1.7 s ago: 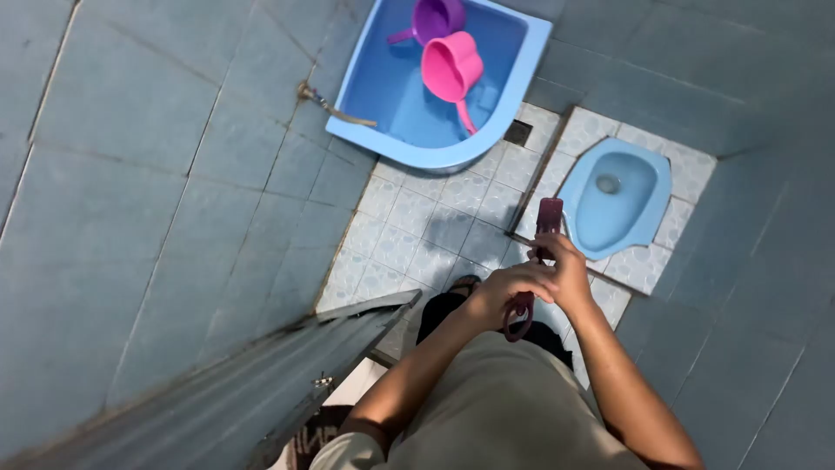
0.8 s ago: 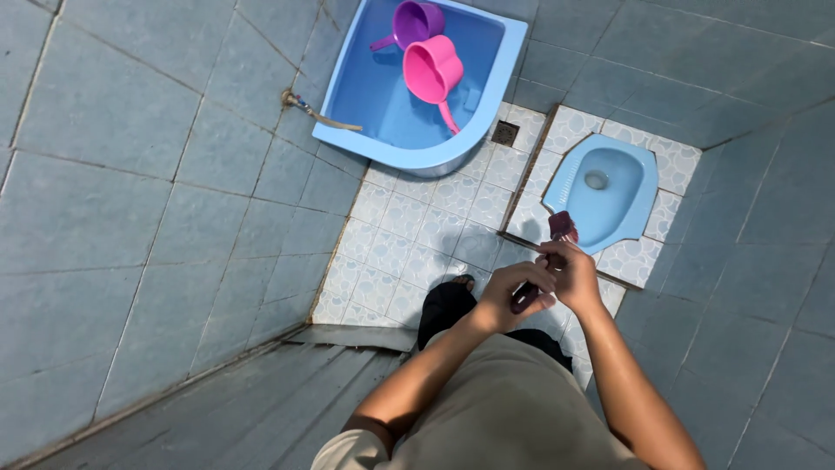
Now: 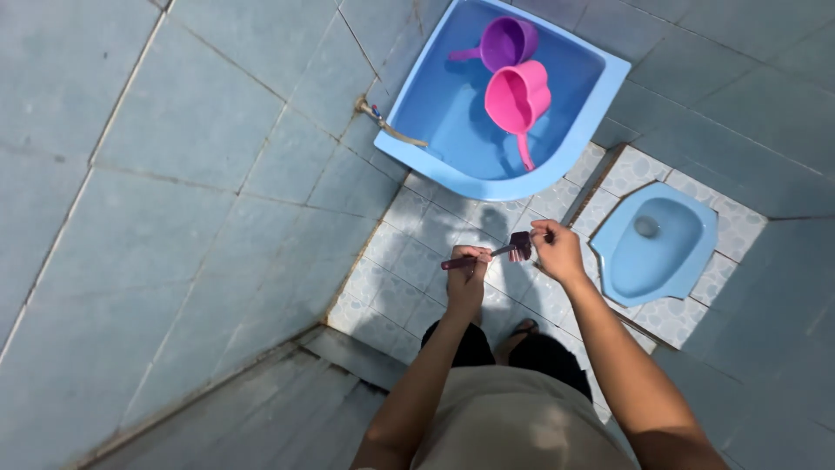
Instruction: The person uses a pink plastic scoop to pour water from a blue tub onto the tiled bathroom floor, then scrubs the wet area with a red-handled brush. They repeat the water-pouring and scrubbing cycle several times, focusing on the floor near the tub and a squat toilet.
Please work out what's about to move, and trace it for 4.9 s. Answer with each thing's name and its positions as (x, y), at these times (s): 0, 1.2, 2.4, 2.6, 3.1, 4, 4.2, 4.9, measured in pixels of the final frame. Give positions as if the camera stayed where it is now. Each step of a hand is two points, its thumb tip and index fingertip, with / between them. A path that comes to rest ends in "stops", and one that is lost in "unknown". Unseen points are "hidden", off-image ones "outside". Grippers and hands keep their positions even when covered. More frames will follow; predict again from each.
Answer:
dark red long-handled scrub brush: (489, 253) (476, 174) (372, 278) (367, 313) (350, 366) (380, 350) (408, 334) (453, 302)
pink heart-shaped plastic scoop: (518, 99) (517, 95) (443, 220) (426, 261) (419, 304) (465, 294) (492, 288) (542, 287)
left hand: (486, 256)/(478, 254) (484, 162)/(484, 171) (370, 277)/(378, 278) (365, 313)/(369, 313) (352, 371)/(353, 372) (385, 357)/(384, 357) (411, 341)/(411, 341) (454, 308)/(453, 309)
right hand: (536, 234)/(533, 225) (506, 130)/(515, 132) (460, 257)/(464, 257) (452, 292)/(453, 292) (435, 328)/(444, 333) (466, 329)/(472, 328) (488, 324)/(494, 325) (529, 321)/(533, 320)

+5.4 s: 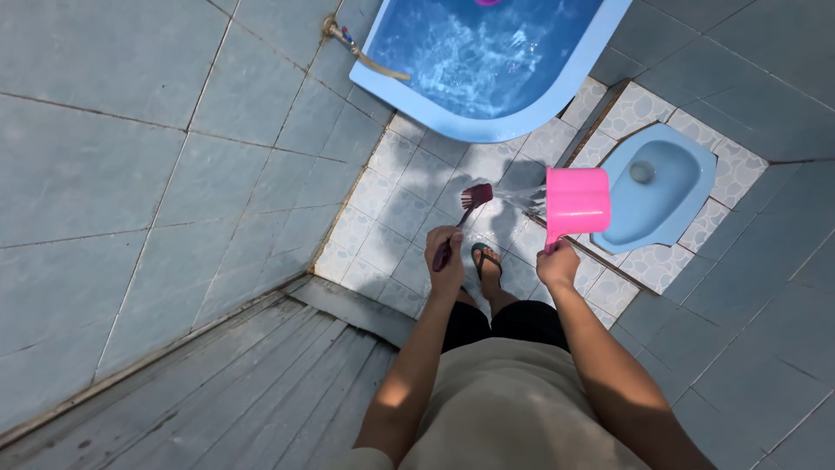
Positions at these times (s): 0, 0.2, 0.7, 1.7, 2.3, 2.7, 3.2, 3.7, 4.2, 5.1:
dark red long-handled scrub brush: (458, 226) (463, 218) (437, 178) (400, 102) (402, 128) (419, 191) (448, 246) (458, 248) (445, 243) (387, 197)
pink heart-shaped plastic scoop: (575, 202) (581, 184) (542, 112) (453, 49) (456, 87) (501, 181) (558, 236) (571, 223) (535, 231) (475, 104)
left hand: (459, 233)/(459, 234) (463, 224)/(463, 226) (436, 183)/(437, 187) (405, 99)/(404, 104) (400, 129)/(403, 133) (418, 194)/(418, 197) (448, 250)/(448, 254) (459, 253)/(459, 254) (444, 248)/(445, 254) (386, 201)/(386, 206)
right hand: (543, 250)/(550, 248) (550, 239)/(555, 238) (532, 177)/(537, 175) (460, 99)/(458, 105) (475, 154)/(473, 149) (501, 230)/(508, 226) (537, 276)/(544, 276) (545, 276)/(555, 274) (532, 267)/(533, 269) (488, 153)/(487, 155)

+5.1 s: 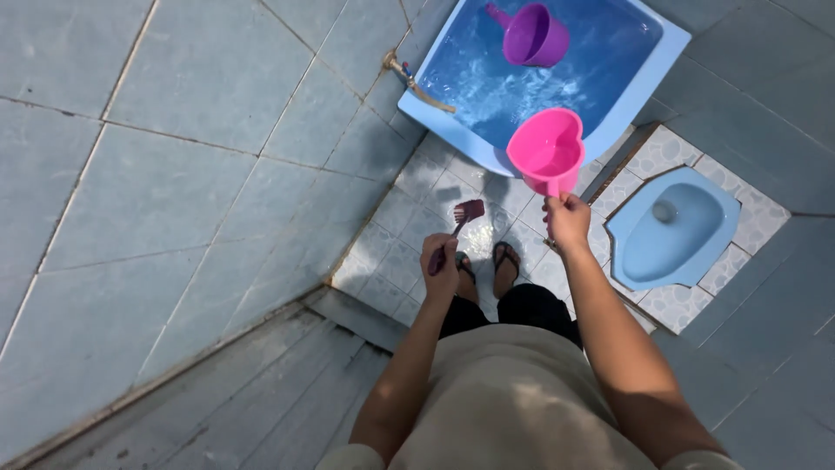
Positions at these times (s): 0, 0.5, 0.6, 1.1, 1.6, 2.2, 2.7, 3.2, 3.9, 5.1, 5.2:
dark red long-handled scrub brush: (454, 235) (493, 224) (511, 226) (556, 251) (533, 252) (508, 220) (500, 213) (501, 213) (498, 221) (487, 224) (480, 224)
pink heart-shaped plastic scoop: (547, 153) (463, 143) stops
left hand: (453, 240)/(453, 244) (493, 231)/(490, 236) (506, 234)/(503, 238) (551, 297)/(542, 271) (517, 286)/(515, 275) (501, 235)/(497, 247) (493, 235)/(492, 243) (494, 246)/(490, 251) (489, 249)/(488, 257) (479, 234)/(476, 226) (468, 227)/(471, 226)
right hand: (550, 197)/(547, 199) (537, 210)/(532, 220) (530, 223)/(520, 238) (546, 248)/(542, 251) (531, 253)/(525, 253) (506, 222)/(504, 218) (498, 217)/(498, 215) (501, 214)/(501, 210) (496, 223)/(499, 220) (488, 218)/(484, 220) (482, 218)/(478, 220)

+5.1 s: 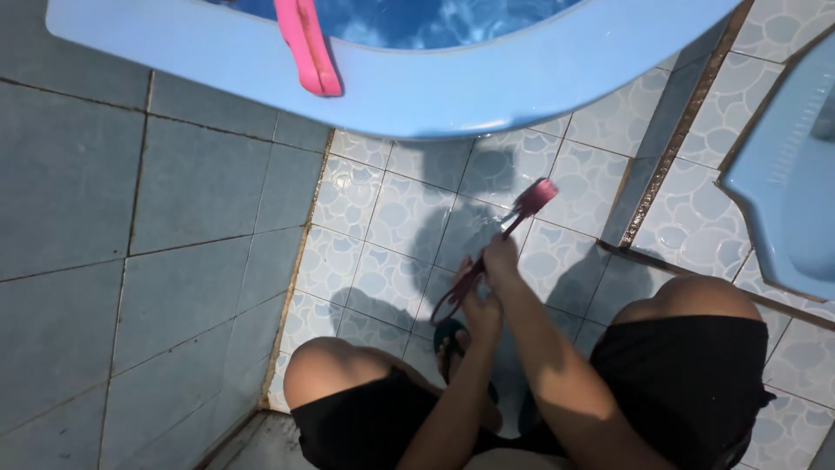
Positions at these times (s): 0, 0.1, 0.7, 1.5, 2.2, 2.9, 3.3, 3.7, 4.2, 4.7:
dark red long-handled scrub brush: (496, 248) (481, 253) (495, 236) (485, 246) (494, 237) (465, 237) (449, 227) (488, 219) (511, 217) (507, 220)
left hand: (482, 279)/(472, 265) (455, 272)/(460, 268) (476, 260)/(487, 255) (478, 264)/(483, 259) (472, 256)/(473, 250) (454, 268)/(448, 257) (423, 253)/(433, 243) (483, 242)/(483, 232) (509, 229)/(510, 221) (511, 225)/(506, 214)
right hand: (494, 233)/(487, 238) (483, 235)/(477, 241) (495, 220)/(495, 224) (482, 221)/(482, 228) (495, 213)/(494, 221) (467, 208)/(466, 220) (457, 206)/(464, 200) (490, 193)/(492, 187) (517, 182)/(519, 182) (511, 175)/(513, 177)

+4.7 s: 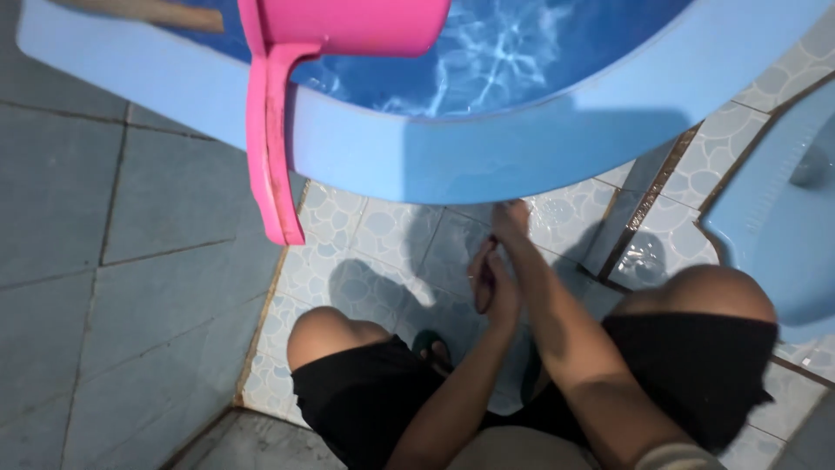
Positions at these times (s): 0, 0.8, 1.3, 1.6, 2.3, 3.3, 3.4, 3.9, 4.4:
dark red long-handled scrub brush: (492, 245) (439, 253) (420, 260) (402, 263) (396, 267) (403, 264) (402, 265) (376, 278) (355, 267)
left hand: (495, 256)/(490, 243) (427, 286)/(425, 274) (397, 291)/(404, 282) (373, 296)/(380, 285) (382, 294)/(384, 284) (384, 297)/(385, 286) (381, 297)/(384, 286) (341, 304)/(354, 295) (311, 292)/(324, 288)
right hand: (499, 199)/(501, 200) (437, 227)/(439, 216) (423, 237)/(432, 218) (410, 238)/(418, 223) (410, 235)/(421, 222) (410, 234)/(414, 225) (407, 236)/(412, 227) (390, 254)/(391, 247) (374, 243)/(383, 233)

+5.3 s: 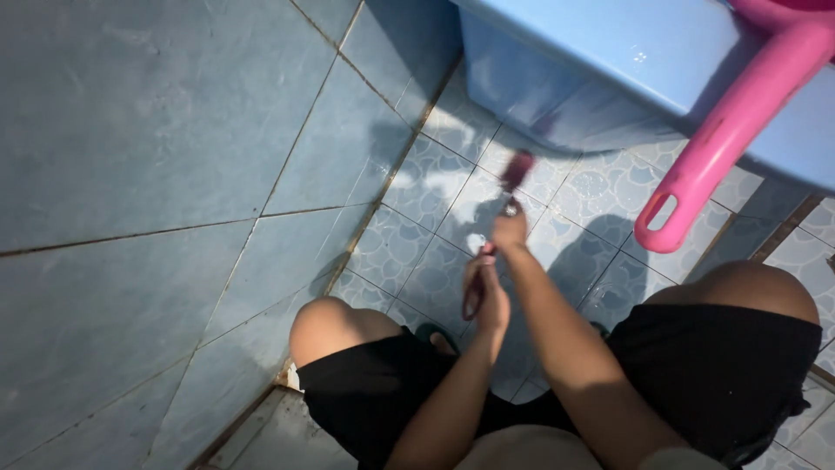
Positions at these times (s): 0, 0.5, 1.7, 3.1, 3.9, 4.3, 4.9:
dark red long-handled scrub brush: (496, 235) (508, 237) (521, 231) (623, 254) (632, 234) (628, 241) (594, 244)
left hand: (479, 260)/(484, 252) (490, 262)/(493, 256) (511, 261)/(514, 255) (638, 279)/(632, 268) (655, 244)/(654, 237) (658, 251)/(657, 242) (623, 242)/(618, 232)
right hand: (498, 212)/(505, 199) (512, 214)/(521, 202) (525, 209)/(532, 197) (622, 217)/(627, 207) (619, 208)/(624, 206) (626, 197)/(626, 193) (605, 194)/(608, 188)

